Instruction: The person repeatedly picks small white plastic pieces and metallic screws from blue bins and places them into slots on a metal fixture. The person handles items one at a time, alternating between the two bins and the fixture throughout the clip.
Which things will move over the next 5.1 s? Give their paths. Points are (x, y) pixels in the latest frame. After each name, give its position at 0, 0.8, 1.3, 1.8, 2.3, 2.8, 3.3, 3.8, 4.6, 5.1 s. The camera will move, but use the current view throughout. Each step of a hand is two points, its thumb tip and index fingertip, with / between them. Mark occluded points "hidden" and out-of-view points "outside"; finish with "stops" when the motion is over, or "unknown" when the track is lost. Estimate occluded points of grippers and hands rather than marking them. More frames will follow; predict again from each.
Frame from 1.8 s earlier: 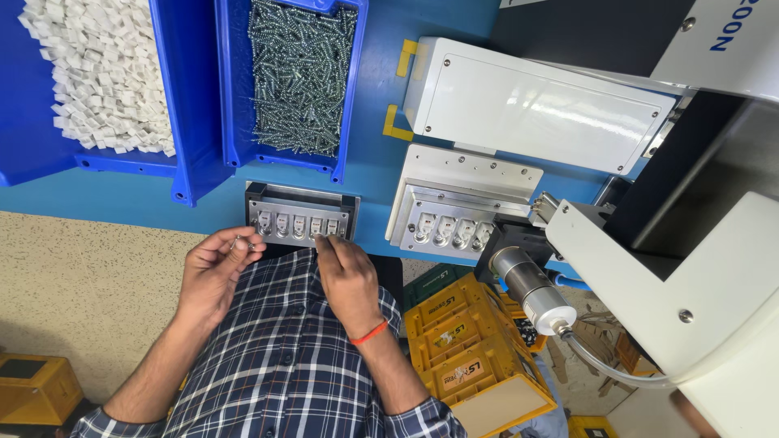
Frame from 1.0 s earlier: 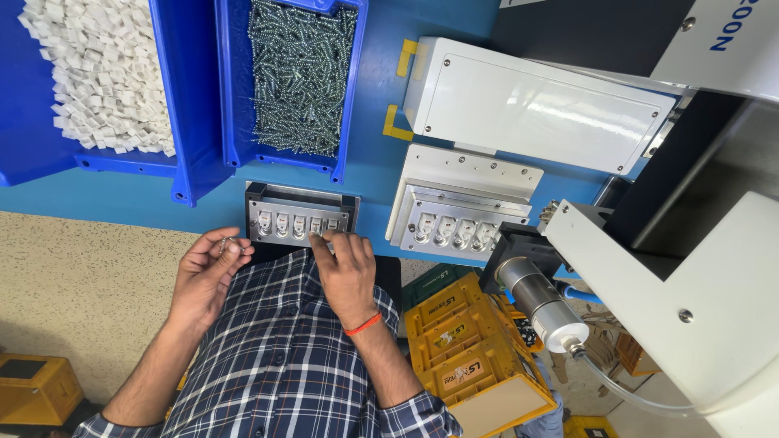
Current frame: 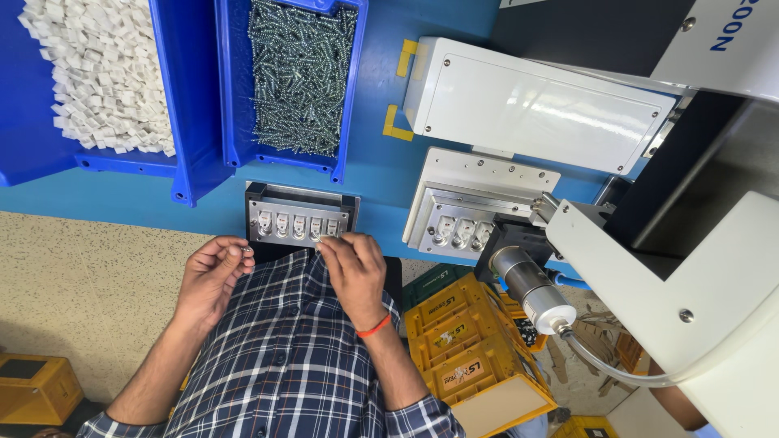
small bunch of metal screws: (245, 251) (253, 249) (287, 258) (268, 248) (263, 252) (279, 258) (262, 250) (259, 255) (237, 242) (237, 242)
left hand: (235, 250)/(245, 244) (246, 249)/(255, 243) (280, 257)/(290, 255) (264, 251)/(283, 237) (263, 251)/(275, 253) (277, 261)/(287, 262) (263, 255)/(277, 238) (262, 257)/(272, 228) (224, 242)/(233, 235) (225, 244)/(233, 237)
right hand: (317, 247)/(327, 240) (330, 238)/(331, 230) (295, 272)/(296, 263) (315, 244)/(318, 236) (321, 243)/(319, 235) (289, 264)/(288, 255) (298, 246)/(299, 237) (274, 264)/(271, 251) (280, 237)/(280, 226) (299, 146)/(302, 144)

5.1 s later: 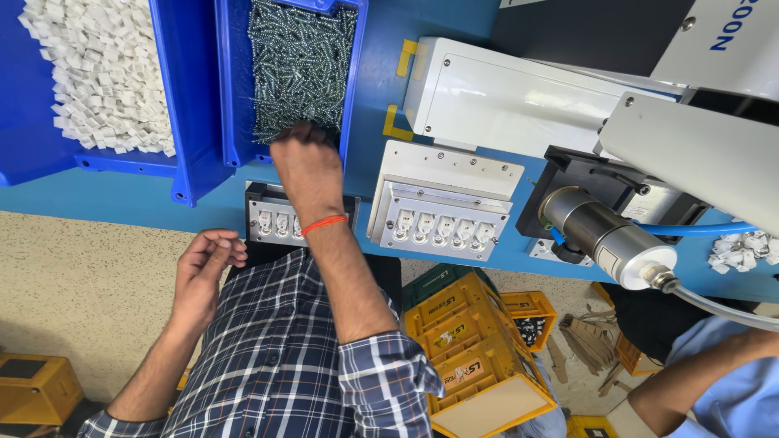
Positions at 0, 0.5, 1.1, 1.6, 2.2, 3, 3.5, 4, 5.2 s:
handful of small white plastic pieces: hidden hidden hidden hidden (123, 107) (152, 253) (236, 280) (244, 257) (260, 251)
left hand: (225, 243)/(234, 237) (217, 240)/(226, 233) (187, 232)/(188, 224) (197, 126)/(155, 78) (79, 69)/(122, 87) (137, 262)/(169, 276) (233, 278)/(248, 292) (248, 257)/(258, 250) (264, 252)/(272, 246)
right hand: (300, 146)/(304, 144) (273, 224)/(261, 211) (267, 231)/(269, 232) (273, 259)/(295, 250) (296, 280)/(315, 274) (217, 318)/(218, 274) (255, 301)/(251, 287) (342, 245)/(342, 232) (327, 232)/(329, 225)

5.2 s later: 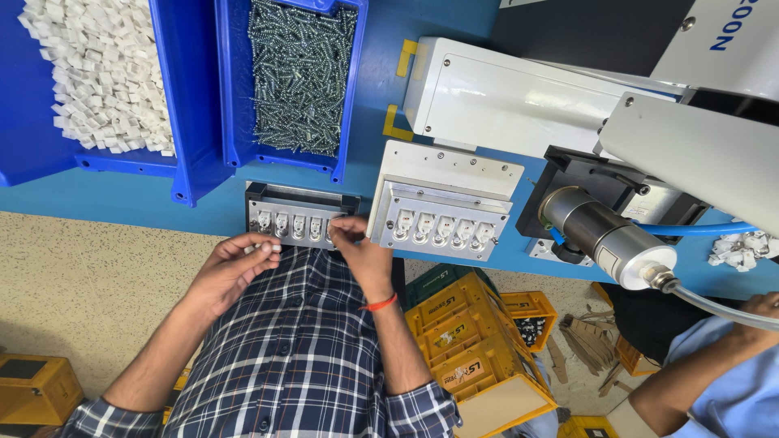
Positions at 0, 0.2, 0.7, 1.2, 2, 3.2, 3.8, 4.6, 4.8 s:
handful of small white plastic pieces: (262, 248) (274, 249) (262, 248) (252, 249) (255, 243) (242, 244) (251, 245) (235, 249) (231, 252)
left hand: (266, 248)/(274, 243) (282, 253)/(289, 247) (268, 245)/(284, 240) (252, 246)/(267, 249) (266, 244)/(279, 239) (237, 239)/(250, 231) (243, 243)/(256, 239) (233, 241)/(248, 233) (225, 239)/(243, 235)
right hand: (329, 229)/(332, 221) (303, 262)/(305, 244) (319, 238)/(319, 229) (314, 228)/(315, 221) (304, 240)/(301, 230) (298, 227)/(297, 221) (276, 240)/(275, 219) (280, 227)/(279, 219) (281, 225)/(281, 221)

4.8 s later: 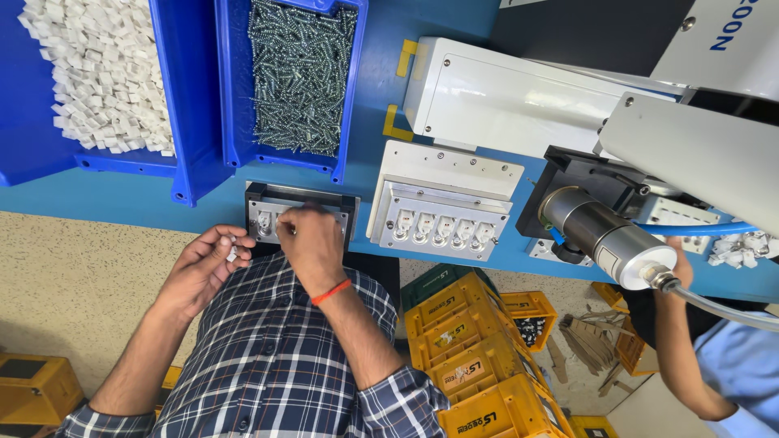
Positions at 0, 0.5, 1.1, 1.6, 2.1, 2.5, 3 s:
white plastic switch part: (264, 220) (264, 220) hidden hidden (262, 218) (226, 220) hidden
left hand: (226, 239)/(243, 234) (236, 257)/(243, 223) (95, 175)/(71, 147) (178, 228)/(176, 218) (256, 232)/(251, 210) (228, 236)/(223, 213) (293, 239)/(295, 219)
right hand: (281, 225)/(281, 220) (245, 254)/(225, 241) (261, 225)/(258, 219) (263, 226)/(262, 222) (266, 233)/(276, 208) (289, 240)/(298, 229) (313, 236)/(314, 224)

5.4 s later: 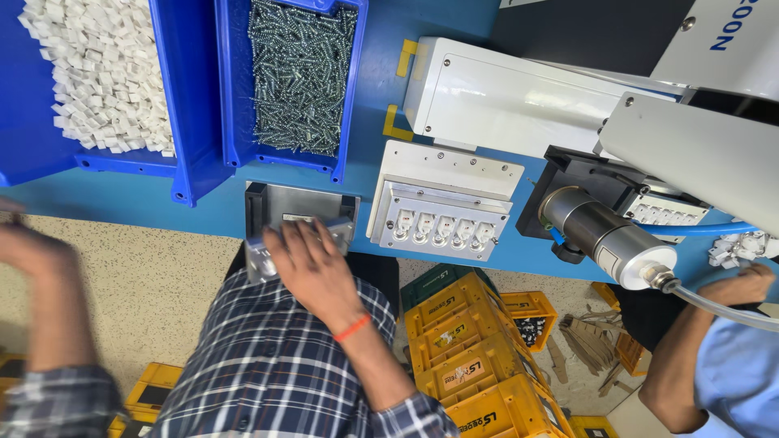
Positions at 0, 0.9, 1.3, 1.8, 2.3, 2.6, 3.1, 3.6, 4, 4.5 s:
five-slot metal fixture plate: (444, 227) (449, 227) (430, 255) (288, 242) (295, 231) (302, 231) (302, 232) (303, 225) stops
five-slot metal fixture plate: (667, 213) (667, 213) (669, 213) (464, 254) (440, 238) (441, 238) (444, 243) (451, 228) stops
left hand: (12, 204)/(7, 204) (430, 229)/(459, 197) (391, 259)/(418, 231) (285, 266)/(293, 219) (290, 254)/(303, 207) (298, 251)/(310, 206) (302, 250)/(311, 206) (314, 260)/(307, 223) (324, 284)/(322, 266) (324, 198)/(324, 175)
right hand: (289, 249)/(278, 226) (615, 264)/(636, 251) (667, 223)/(676, 206) (459, 279)/(472, 223) (431, 263)/(431, 201) (430, 262)/(431, 202) (433, 273)/(440, 206) (503, 243)/(533, 211) (593, 173)/(602, 163) (547, 231)/(558, 223)

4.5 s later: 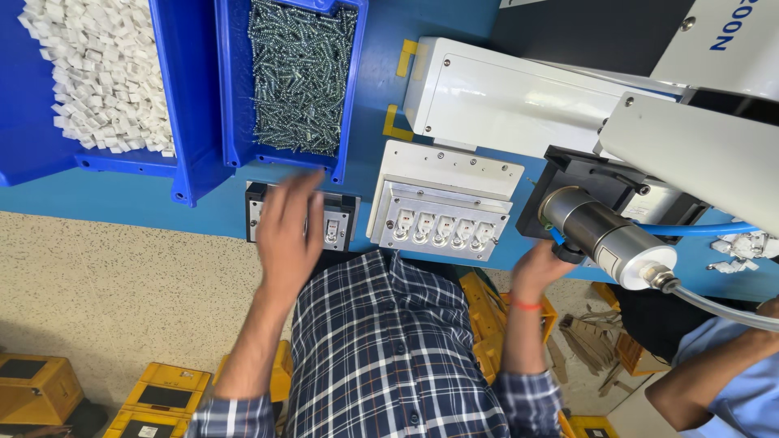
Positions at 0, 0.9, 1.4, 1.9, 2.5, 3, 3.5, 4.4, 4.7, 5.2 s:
small bunch of metal screws: hidden (301, 116) (284, 197) (345, 329) (322, 321) (314, 324) (316, 310) (307, 290) (291, 299) (278, 298)
left hand: (319, 197)/(318, 174) (311, 119)/(307, 96) (278, 200)/(265, 190) (330, 313)/(327, 319) (314, 307)/(326, 314) (305, 325)/(322, 319) (307, 309)/(320, 300) (306, 299)/(313, 285) (281, 303)/(287, 298) (275, 300)/(287, 286)
right hand: (541, 229)/(552, 221) (456, 257)/(465, 243) (448, 258)/(455, 248) (369, 338)/(376, 316) (325, 331)/(335, 324) (318, 333)/(328, 325) (319, 319)/(328, 311) (312, 304)/(313, 294) (305, 297)/(302, 288) (314, 278)/(315, 269)

